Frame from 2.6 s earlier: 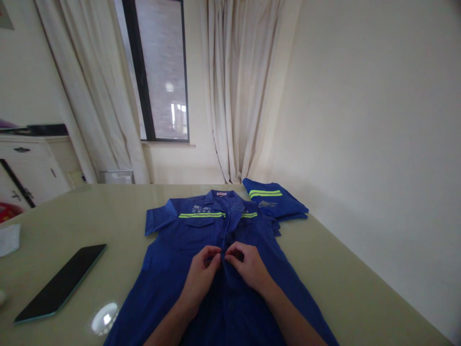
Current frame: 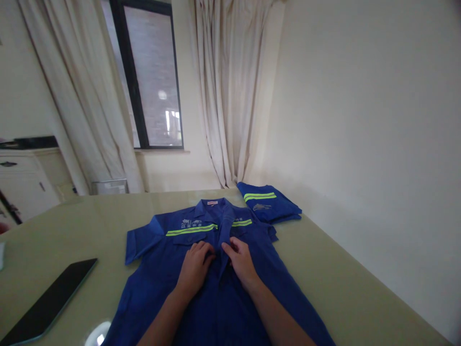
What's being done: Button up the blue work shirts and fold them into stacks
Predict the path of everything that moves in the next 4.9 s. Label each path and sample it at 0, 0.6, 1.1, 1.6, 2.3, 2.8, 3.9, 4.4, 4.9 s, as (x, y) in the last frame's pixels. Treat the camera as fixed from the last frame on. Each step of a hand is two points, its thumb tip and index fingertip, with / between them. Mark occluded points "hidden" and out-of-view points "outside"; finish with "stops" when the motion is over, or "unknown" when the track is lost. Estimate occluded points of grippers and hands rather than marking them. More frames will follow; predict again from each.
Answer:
blue work shirt with neon stripes: (218, 274) (215, 275) (216, 277) (217, 279) (218, 286) (221, 284) (217, 288) stops
left hand: (212, 254)/(215, 255) (210, 249)/(215, 251) (211, 251)/(219, 249) (214, 250)/(215, 245) (212, 278)/(216, 256) (215, 248)/(218, 248) (213, 246)/(219, 240) (213, 250)/(219, 242) (206, 247)/(209, 248)
right hand: (221, 243)/(223, 249) (218, 250)/(215, 249) (219, 248)/(217, 252) (218, 252)/(219, 252) (217, 239)/(224, 251) (222, 240)/(223, 237) (218, 249)/(216, 248) (216, 246)/(219, 249) (265, 226)/(264, 222)

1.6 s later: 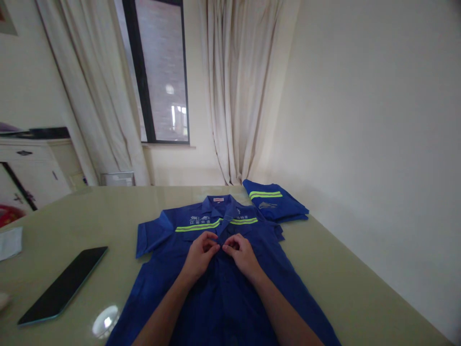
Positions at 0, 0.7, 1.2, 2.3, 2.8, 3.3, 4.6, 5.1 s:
blue work shirt with neon stripes: (222, 274) (223, 281) (227, 279) (223, 282) (223, 283) (223, 284) (223, 278) (226, 277)
left hand: (220, 246)/(220, 241) (217, 272)/(221, 251) (220, 244)/(223, 244) (219, 242)/(224, 236) (218, 246)/(224, 238) (212, 242)/(215, 243) (228, 255)/(225, 239) (216, 237)/(219, 227)
right hand: (224, 248)/(225, 248) (223, 235)/(229, 247) (228, 236)/(229, 233) (224, 245)/(222, 244) (222, 242)/(224, 245) (272, 225)/(270, 220) (295, 216)/(292, 209) (256, 264)/(257, 243)

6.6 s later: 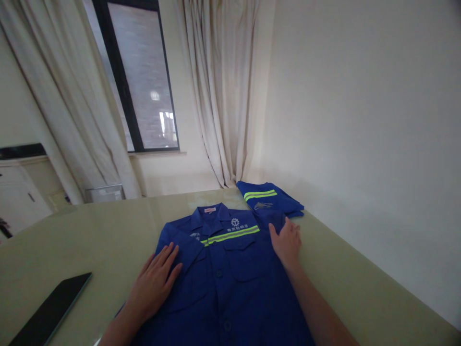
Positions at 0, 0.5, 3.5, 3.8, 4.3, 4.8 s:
blue work shirt with neon stripes: (220, 286) (219, 283) (218, 329) (211, 297) (209, 291) (206, 271)
left hand: (180, 268)/(179, 249) (184, 270)/(183, 252) (106, 316)/(122, 296) (129, 268)/(127, 262) (133, 280)/(137, 266) (131, 253)/(110, 240)
right hand: (271, 225)/(285, 219) (280, 228)/(281, 218) (317, 263)/(312, 260) (282, 233)/(280, 226) (273, 239)/(269, 229) (262, 219)/(258, 202)

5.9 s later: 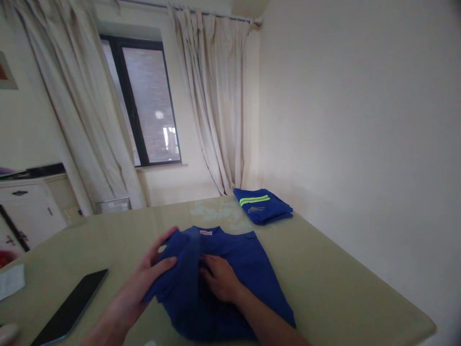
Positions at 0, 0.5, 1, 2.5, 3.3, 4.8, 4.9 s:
blue work shirt with neon stripes: (220, 284) (256, 264) (250, 284) (267, 176) (264, 198) stops
left hand: (182, 258)/(175, 233) (241, 325)/(249, 278) (224, 339)/(232, 322) (218, 274)/(217, 255) (226, 297)/(230, 267) stops

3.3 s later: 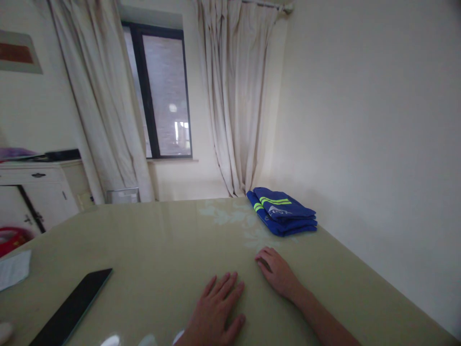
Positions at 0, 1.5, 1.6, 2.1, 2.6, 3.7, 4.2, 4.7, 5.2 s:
blue work shirt with neon stripes: (284, 205) (284, 205) (285, 205) (278, 212) (257, 261) (213, 274) (222, 274) (225, 291) (219, 301)
left hand: (241, 321)/(245, 284) (244, 320)/(246, 284) (244, 321)/(246, 285) (232, 291)/(230, 266) (238, 300)/(245, 286) (139, 259)/(106, 256) (176, 258)/(179, 255) (147, 272)/(167, 271) outside/(198, 286)
right hand: (261, 262)/(256, 263) (265, 221)/(269, 221) (266, 220)/(270, 220) (252, 203)/(250, 197) (275, 242)/(272, 250) (252, 277)/(253, 254) (270, 265)/(269, 243) (296, 270)/(276, 244) (259, 327)/(252, 303)

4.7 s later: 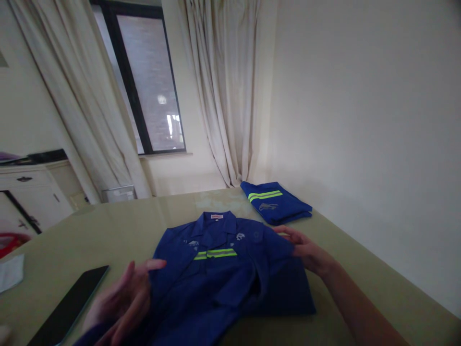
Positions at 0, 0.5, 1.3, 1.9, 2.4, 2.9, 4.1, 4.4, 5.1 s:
blue work shirt with neon stripes: (216, 279) (214, 287) (216, 272) (216, 265) (214, 261) (208, 262) (209, 248) (209, 246) (206, 252)
left hand: (140, 267)/(161, 263) (187, 332)/(195, 275) (180, 259)/(178, 248) (195, 271)/(198, 250) (206, 272)/(206, 245) (195, 259)/(201, 244) (212, 277)/(206, 292) (213, 280)/(211, 292) (216, 272)/(206, 285)
right hand: (289, 253)/(270, 230) (253, 307)/(248, 285) (241, 250)/(244, 232) (238, 240)/(242, 229) (241, 232)/(241, 223) (241, 257)/(240, 240) (217, 317)/(218, 307) (217, 291)/(218, 291) (216, 289)/(216, 291)

